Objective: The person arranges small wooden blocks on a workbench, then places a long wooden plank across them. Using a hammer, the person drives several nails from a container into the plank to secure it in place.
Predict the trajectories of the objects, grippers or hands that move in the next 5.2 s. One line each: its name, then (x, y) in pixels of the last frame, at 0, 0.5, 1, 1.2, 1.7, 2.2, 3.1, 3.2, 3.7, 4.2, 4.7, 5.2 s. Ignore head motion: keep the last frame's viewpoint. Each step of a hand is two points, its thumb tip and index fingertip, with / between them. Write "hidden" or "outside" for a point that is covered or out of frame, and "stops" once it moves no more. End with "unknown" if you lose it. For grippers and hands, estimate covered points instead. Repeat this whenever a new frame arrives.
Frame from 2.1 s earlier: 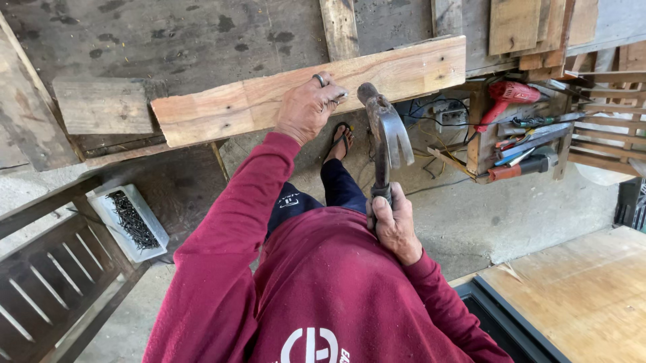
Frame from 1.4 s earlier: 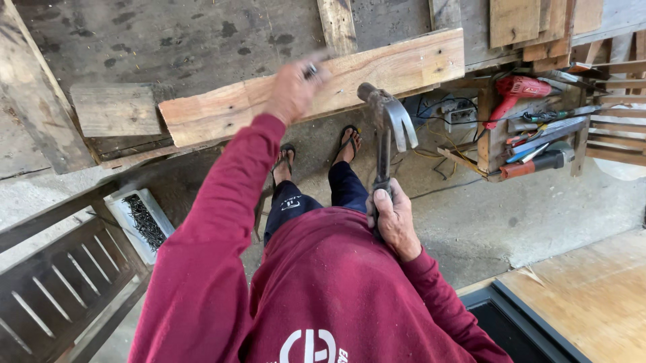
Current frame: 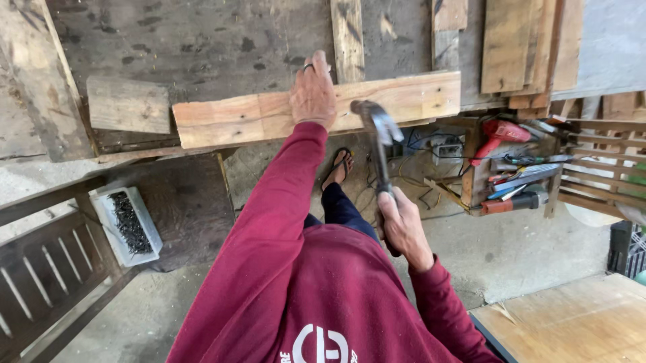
claw hammer with black grip: (382, 166) (388, 158) (398, 158) (576, 266) (508, 209) (374, 171) (376, 181) (371, 177) (361, 169) (363, 170) (375, 171) (372, 175)
bunch of dark nails: (309, 67) (303, 59) (297, 61) (292, 62) (288, 55) (329, 213) (312, 214) (308, 175) (302, 152) (302, 148) (287, 120) (290, 115)
left hand: (324, 65)/(317, 45) (308, 57)/(304, 50) (299, 48)/(297, 47) (298, 56)/(299, 55) (296, 53)/(299, 58) (334, 203)/(340, 208) (301, 188)/(324, 195) (297, 155)/(316, 149) (308, 136)/(307, 132) (308, 125)/(302, 130) (307, 118)/(305, 110) (314, 115)/(312, 108)
right hand: (385, 188)/(381, 196) (391, 180)/(386, 190) (402, 176)/(398, 185) (473, 241)/(452, 203) (419, 203)/(406, 193) (375, 198)/(376, 205) (377, 215)/(378, 221) (373, 204)/(370, 206) (363, 200)/(361, 211) (362, 199)/(360, 208) (367, 205)/(367, 210) (365, 205)/(369, 206)

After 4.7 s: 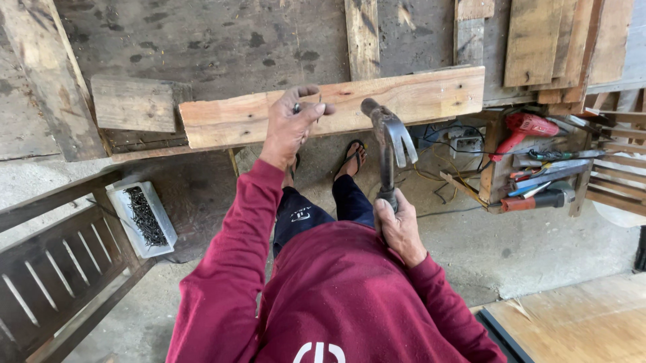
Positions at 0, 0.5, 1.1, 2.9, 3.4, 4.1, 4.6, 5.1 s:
claw hammer with black grip: (388, 163) (384, 168) (370, 151) (366, 148) (369, 145) (307, 41) (280, 49) (280, 49)
long light wooden plank: (333, 108) (333, 108) (333, 108) (333, 108) (333, 108) (333, 108) (333, 108) (309, 101)
bunch of dark nails: (299, 107) (301, 102) (303, 95) hidden hidden (129, 143) (116, 139) (126, 119)
weathered gray wooden block: (134, 104) (134, 104) (134, 104) (134, 104) (134, 104) (134, 104) (142, 111) (164, 113)
left hand: (319, 105)/(317, 97) (326, 103)/(324, 95) (328, 105)/(328, 95) (297, 71)/(296, 77) (299, 63)/(295, 75) (139, 117)/(123, 120) (126, 121)/(118, 124) (138, 113)/(137, 99)
right hand: (378, 198)/(378, 204) (376, 198)/(380, 199) (375, 187)/(380, 197) (377, 170)/(380, 180) (374, 172)/(379, 176) (336, 85)/(353, 62) (258, 122)/(247, 90) (216, 143)/(187, 93)

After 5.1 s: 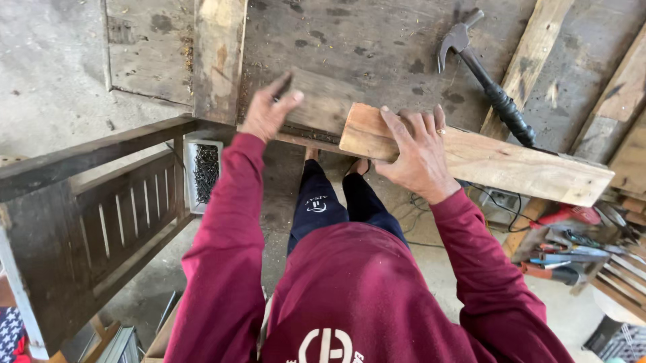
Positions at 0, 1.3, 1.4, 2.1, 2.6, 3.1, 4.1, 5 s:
claw hammer with black grip: (485, 79) (485, 79) (485, 79) (485, 79) (485, 79) (485, 79) (487, 67) (418, 206)
long light wooden plank: (472, 156) (461, 158) (465, 159) (467, 166) (469, 177) (475, 178) (478, 186) (478, 186)
bunch of dark nails: (280, 91) (311, 173) (310, 169) (306, 161) (303, 155) (313, 159) (405, 183) (371, 138)
left hand: (302, 95)/(293, 71) (328, 170)/(320, 141) (329, 168)/(321, 135) (325, 161)/(334, 103) (334, 154)/(318, 132) (332, 154)/(327, 145) (405, 168)/(411, 161) (392, 143)/(392, 135)
right hand: (374, 163)/(382, 109) (379, 159)/(385, 130) (388, 156)/(387, 129) (366, 157)/(385, 127) (371, 161)/(373, 150) (368, 169)/(381, 157) (502, 100)/(520, 88) (398, 234)/(402, 229)

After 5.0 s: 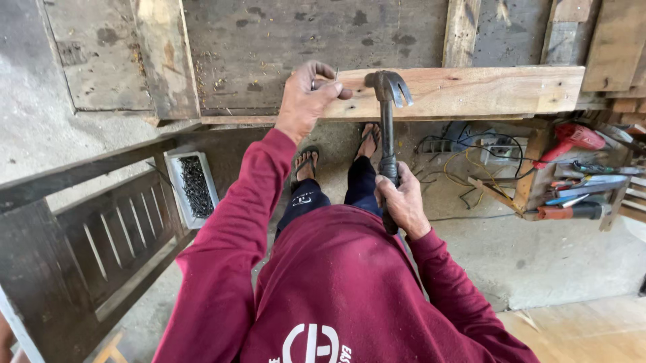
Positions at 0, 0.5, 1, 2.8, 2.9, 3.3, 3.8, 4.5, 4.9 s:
claw hammer with black grip: (388, 141) (389, 146) (396, 145) (523, 175) (385, 144) (385, 145) (390, 144) (386, 143) (413, 135)
bunch of dark nails: (317, 85) (315, 78) (319, 78) (283, 48) (279, 46) (282, 56) (284, 114) (270, 109) (264, 107)
left hand: (338, 82)/(336, 76) (342, 86)/(342, 77) (346, 91)/(346, 80) (287, 50)/(275, 34) (286, 49)/(275, 38) (287, 47)/(284, 53) (274, 88)/(277, 91) (310, 105)/(308, 97) (274, 89)/(277, 87)
right hand: (379, 176)/(382, 172) (384, 174)/(385, 177) (389, 177)/(391, 180) (452, 183)/(435, 171) (392, 159)/(392, 164) (387, 162)/(389, 161) (389, 166)/(391, 168) (382, 179)/(387, 182) (388, 183)/(387, 177)

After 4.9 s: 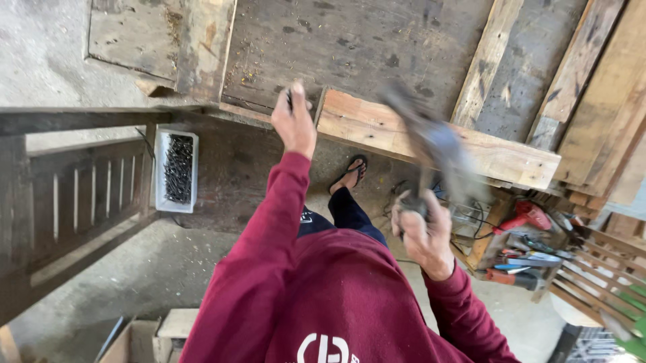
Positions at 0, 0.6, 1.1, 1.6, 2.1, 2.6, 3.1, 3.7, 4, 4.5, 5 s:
claw hammer with black grip: (426, 166) (530, 269) (491, 208) (431, 180) (405, 162) (598, 178) (640, 87) outside stops
long light wooden plank: (436, 140) (436, 140) (436, 140) (436, 140) (436, 140) (453, 123) (462, 137) (469, 124) (462, 115) outside outside
bunch of dark nails: (290, 99) (293, 90) (295, 84) (294, 87) hidden hidden hidden hidden (551, 11) outside outside
left hand: (306, 85)/(308, 84) (298, 81)/(298, 88) (297, 81)/(295, 85) (297, 81)/(295, 86) (316, 66)/(312, 78) (492, 119)/(469, 105) (482, 84)/(466, 87) (496, 114)/(491, 115) (574, 6)/(554, 20) outside outside
right hand: (402, 205)/(398, 198) (442, 225)/(425, 195) (423, 207)/(412, 190) (404, 207)/(392, 198) (394, 195)/(386, 201) (540, 205)/(544, 202) (605, 115)/(621, 106) (507, 103)/(511, 107) (498, 89)/(502, 96) outside outside

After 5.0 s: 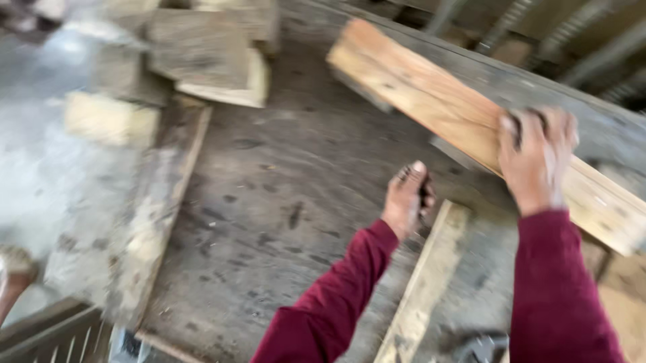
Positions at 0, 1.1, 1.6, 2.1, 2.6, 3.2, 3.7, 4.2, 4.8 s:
long light wooden plank: (485, 136) (438, 124) (438, 124) (438, 124) (438, 124) (438, 124) (438, 124) hidden hidden
bunch of dark nails: (422, 194) hidden hidden (318, 296) (321, 350) (296, 288) (264, 198) (261, 288) hidden
weathered gray wooden block: (358, 89) (373, 131) (373, 131) (373, 131) (373, 131) (373, 131) (373, 131) hidden hidden
dark brown wooden block: (200, 48) (330, 162) (345, 186) (369, 319) outside outside outside stops
pale stamped wooden block: (237, 86) (237, 86) (273, 123) (316, 281) (323, 334) (267, 358) (267, 358) (267, 358) (273, 321)
tan wooden block: (247, 18) (247, 18) (247, 18) (247, 18) (247, 18) (247, 18) (255, 92) (387, 275) outside
left hand: (420, 164)/(423, 176) (263, 132)/(240, 96) (286, 156)/(292, 108) (314, 309)/(332, 268) outside/(340, 323) (307, 279)/(310, 266) (271, 187)/(272, 183) (279, 289)/(281, 277) outside/(310, 313)
right hand: (488, 128)/(498, 128) (335, 193)/(356, 148) (346, 220)/(368, 177) (373, 349)/(387, 300) outside/(399, 361) (313, 267)/(308, 245) (252, 114)/(251, 57) (385, 313)/(405, 261) outside

